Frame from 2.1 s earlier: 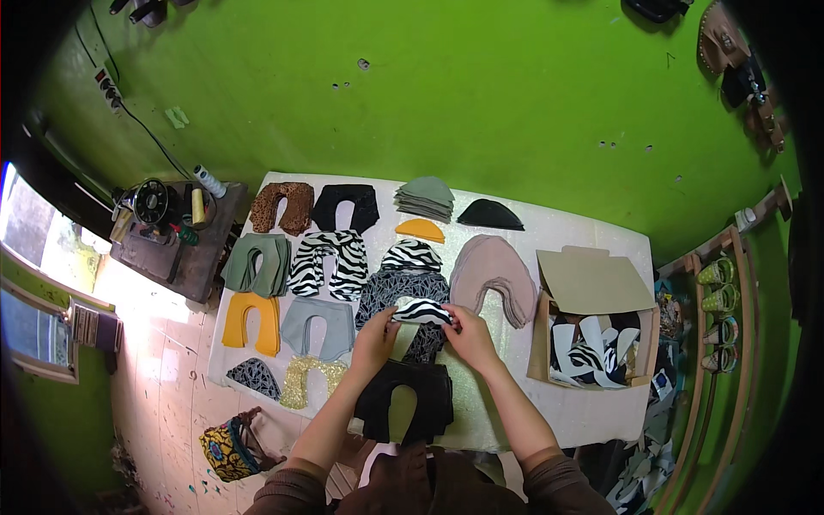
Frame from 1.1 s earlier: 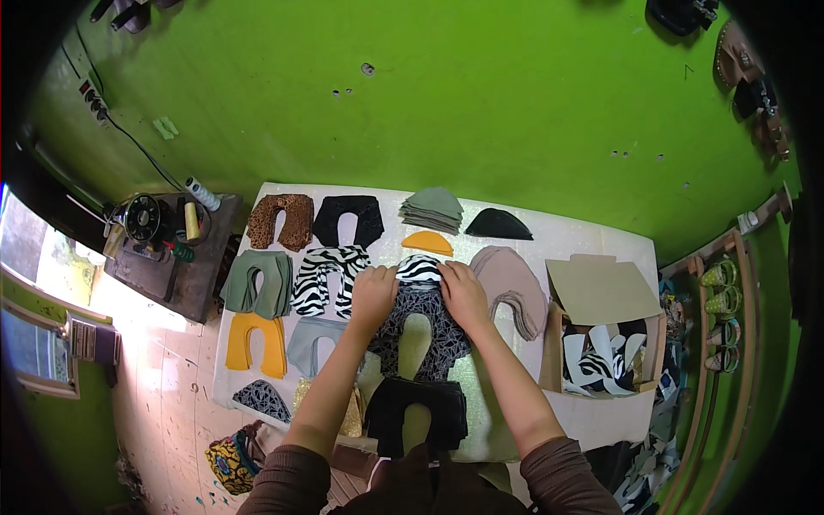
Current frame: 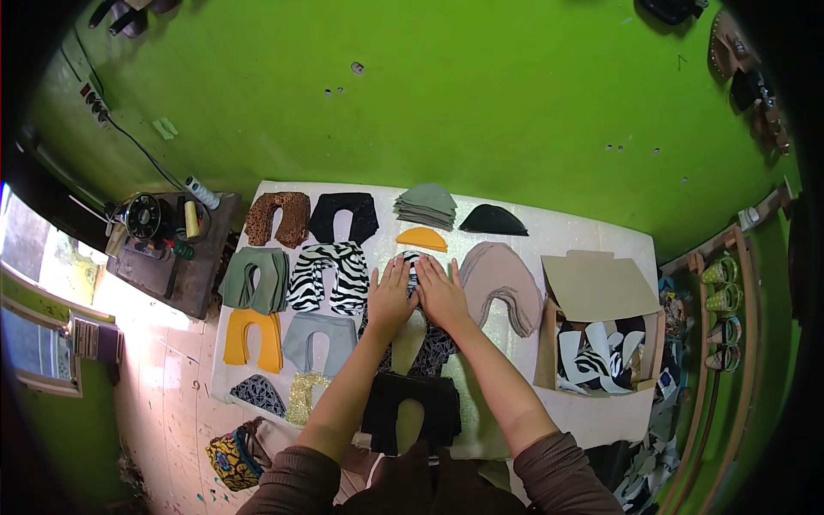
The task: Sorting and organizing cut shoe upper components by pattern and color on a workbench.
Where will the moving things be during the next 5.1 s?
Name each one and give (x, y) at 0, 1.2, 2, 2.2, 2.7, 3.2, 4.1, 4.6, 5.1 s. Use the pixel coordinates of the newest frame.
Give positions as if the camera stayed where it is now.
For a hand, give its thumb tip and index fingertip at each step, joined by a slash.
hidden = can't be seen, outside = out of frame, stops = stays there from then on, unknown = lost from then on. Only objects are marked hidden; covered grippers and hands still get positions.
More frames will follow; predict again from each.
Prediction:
zebra-print half-moon pieces: (588, 363) (591, 357) (584, 357) (597, 347) (595, 337) (594, 336) (612, 355) (610, 345) (594, 327)
left hand: (415, 290)/(406, 262) (587, 354)/(594, 338) (575, 353)/(576, 341) (585, 346)/(580, 328) (580, 336)/(579, 326) (575, 334)/(577, 326) (584, 348)/(588, 337) (583, 345)/(585, 335) (566, 336)/(568, 323)
right hand: (419, 287)/(419, 262) (582, 354)/(586, 338) (580, 361)/(584, 338) (593, 356)/(596, 331) (606, 348)/(608, 340) (610, 347)/(609, 343) (616, 343)/(610, 340) (616, 332)/(608, 320) (646, 316)/(623, 309)

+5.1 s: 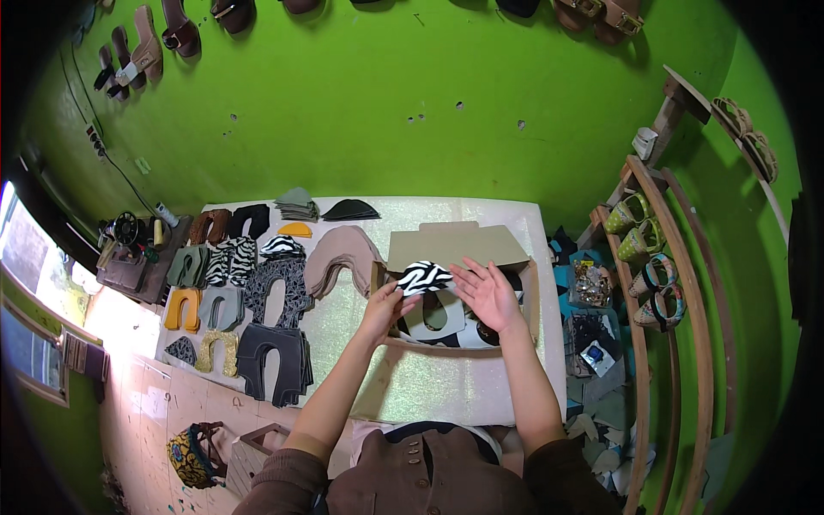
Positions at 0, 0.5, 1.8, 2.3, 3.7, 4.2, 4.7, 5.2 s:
zebra-print half-moon pieces: (424, 277) (373, 279) (289, 280) (285, 243) stops
left hand: (402, 290)/(409, 281) (352, 296)/(359, 287) (274, 289)/(280, 286) (274, 255)/(273, 252) (313, 280)/(313, 279) (387, 290)/(382, 288) (414, 287)/(411, 284) (415, 292)/(413, 290)
right hand: (491, 261)/(463, 258) (458, 258)/(424, 255) (301, 279)/(305, 282) (299, 246)/(304, 238) (326, 274)/(338, 251) (394, 282)/(396, 260) (433, 287)/(429, 259) (462, 290)/(456, 273)

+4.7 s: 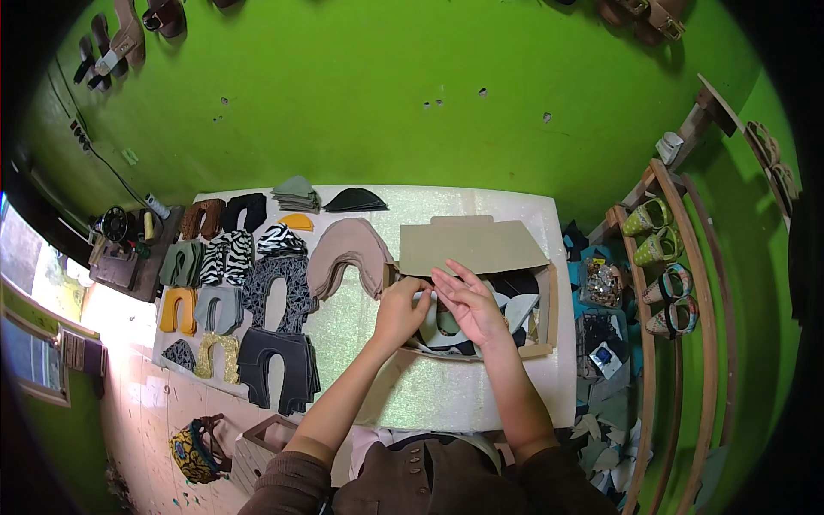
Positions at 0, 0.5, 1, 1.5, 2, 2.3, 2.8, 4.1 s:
zebra-print U-shaped upper with green edge: (444, 340) (444, 340) (456, 327) (451, 325) (455, 307) (465, 311) (427, 303) (222, 251)
left hand: (430, 292)/(426, 288) (431, 296)/(428, 293) (445, 315)/(445, 311) (452, 334)/(453, 316) (438, 299)/(441, 297) (438, 314)/(447, 304) (397, 311)/(400, 289) (213, 272)/(218, 258)
right hand: (452, 295)/(447, 262) (478, 293)/(472, 274) (463, 344)/(453, 329) (462, 333)/(458, 325) (478, 314)/(472, 304) (485, 302)/(482, 289) (455, 314)/(447, 288) (253, 257)/(244, 258)

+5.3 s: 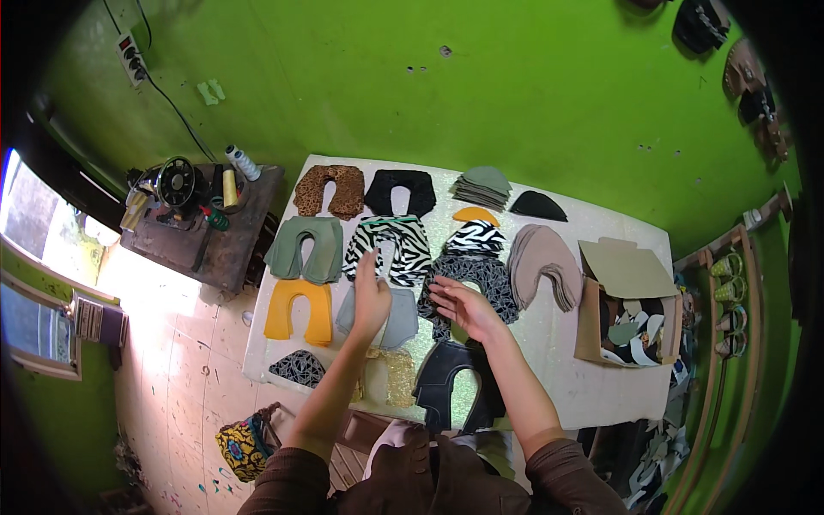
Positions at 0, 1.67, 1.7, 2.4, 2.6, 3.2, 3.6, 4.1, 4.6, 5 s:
green half-moon pieces: (622, 332) (622, 332) (622, 332) (617, 330) (634, 307) (629, 333) (630, 326) (625, 326) (610, 308) (610, 311)
left hand: (378, 284)/(375, 251) (608, 337)/(630, 301) (608, 335)/(629, 302) (608, 328)/(620, 311) (612, 327)/(618, 313) (617, 336)/(617, 321) (618, 336)/(613, 312) (608, 326)/(603, 319) (591, 311)/(586, 307) (588, 314)/(588, 303)
right hand: (446, 288)/(437, 279) (652, 326)/(640, 311) (649, 325)/(638, 311) (619, 328)/(617, 323) (634, 315)/(628, 312) (619, 331)/(618, 321) (625, 321)/(621, 318) (621, 330)/(616, 327) (617, 329)/(618, 317) (613, 333)/(614, 318)

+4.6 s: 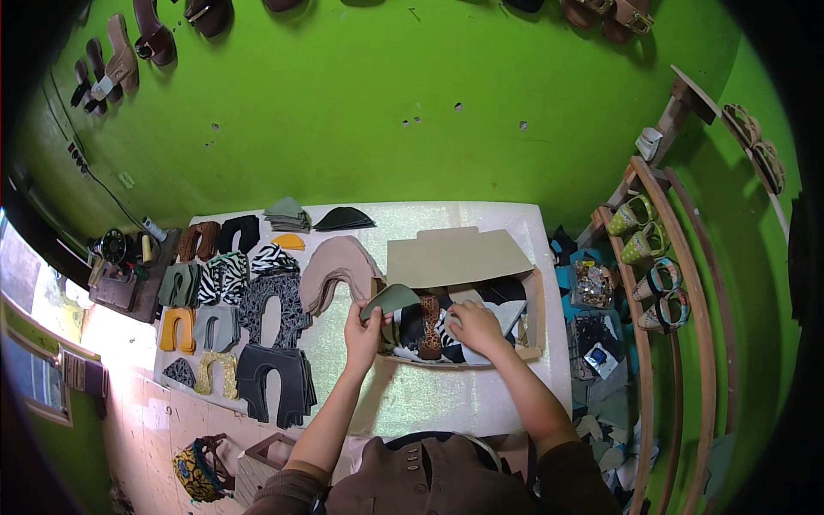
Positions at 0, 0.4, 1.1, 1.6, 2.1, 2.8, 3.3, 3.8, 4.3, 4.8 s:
green half-moon pieces: (390, 300) (396, 303) (426, 323) (408, 334) (347, 330) (264, 297) (273, 225) (287, 209) stops
left hand: (377, 307)/(375, 304) (379, 311)/(384, 301) (401, 325)/(414, 314) (387, 340)/(401, 328) (341, 341)/(348, 328) (260, 302)/(271, 296) (270, 238)/(271, 240) (282, 216)/(280, 211) (277, 240)/(281, 232) (325, 261)/(330, 254)
right hand: (450, 325)/(453, 312) (460, 331)/(458, 314) (444, 324)/(439, 319) (418, 329)/(419, 324) (357, 332)/(368, 318) (294, 304)/(295, 299) (298, 235)/(302, 227) (310, 214)/(317, 209) (311, 246)/(315, 237) (347, 264)/(344, 253)

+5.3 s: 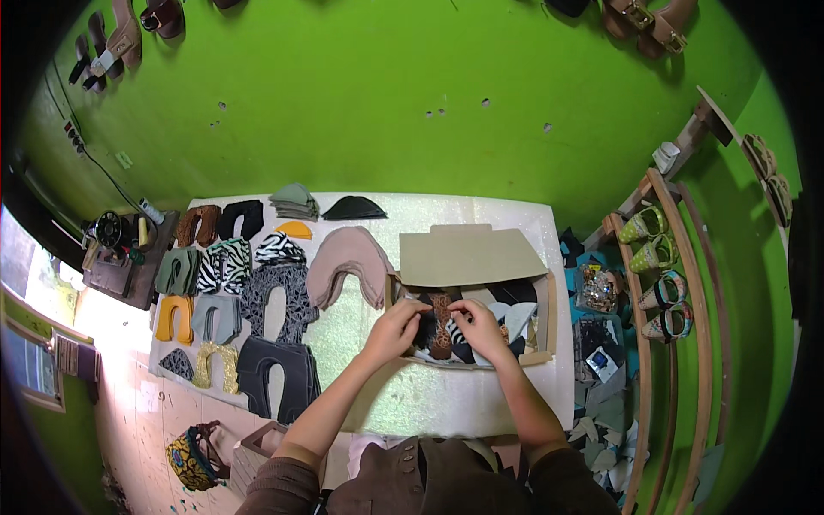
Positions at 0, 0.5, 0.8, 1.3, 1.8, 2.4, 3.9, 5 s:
zebra-print half-moon pieces: (457, 332) (457, 332) (457, 327) (453, 319) (430, 319) (440, 329) (446, 340) (402, 350)
left hand: (417, 317)/(425, 308) (414, 335)/(427, 324) (430, 318)/(441, 307) (427, 318)/(437, 307) (440, 312)/(442, 307) (406, 305)/(449, 308) (409, 318)/(444, 312) (385, 339)/(397, 322)
right hand: (455, 313)/(453, 307) (475, 337)/(472, 329) (467, 334)/(457, 318) (464, 320)/(454, 314) (441, 333)/(442, 315) (445, 343)/(449, 314) (461, 332)/(461, 322) (417, 354)/(420, 335)

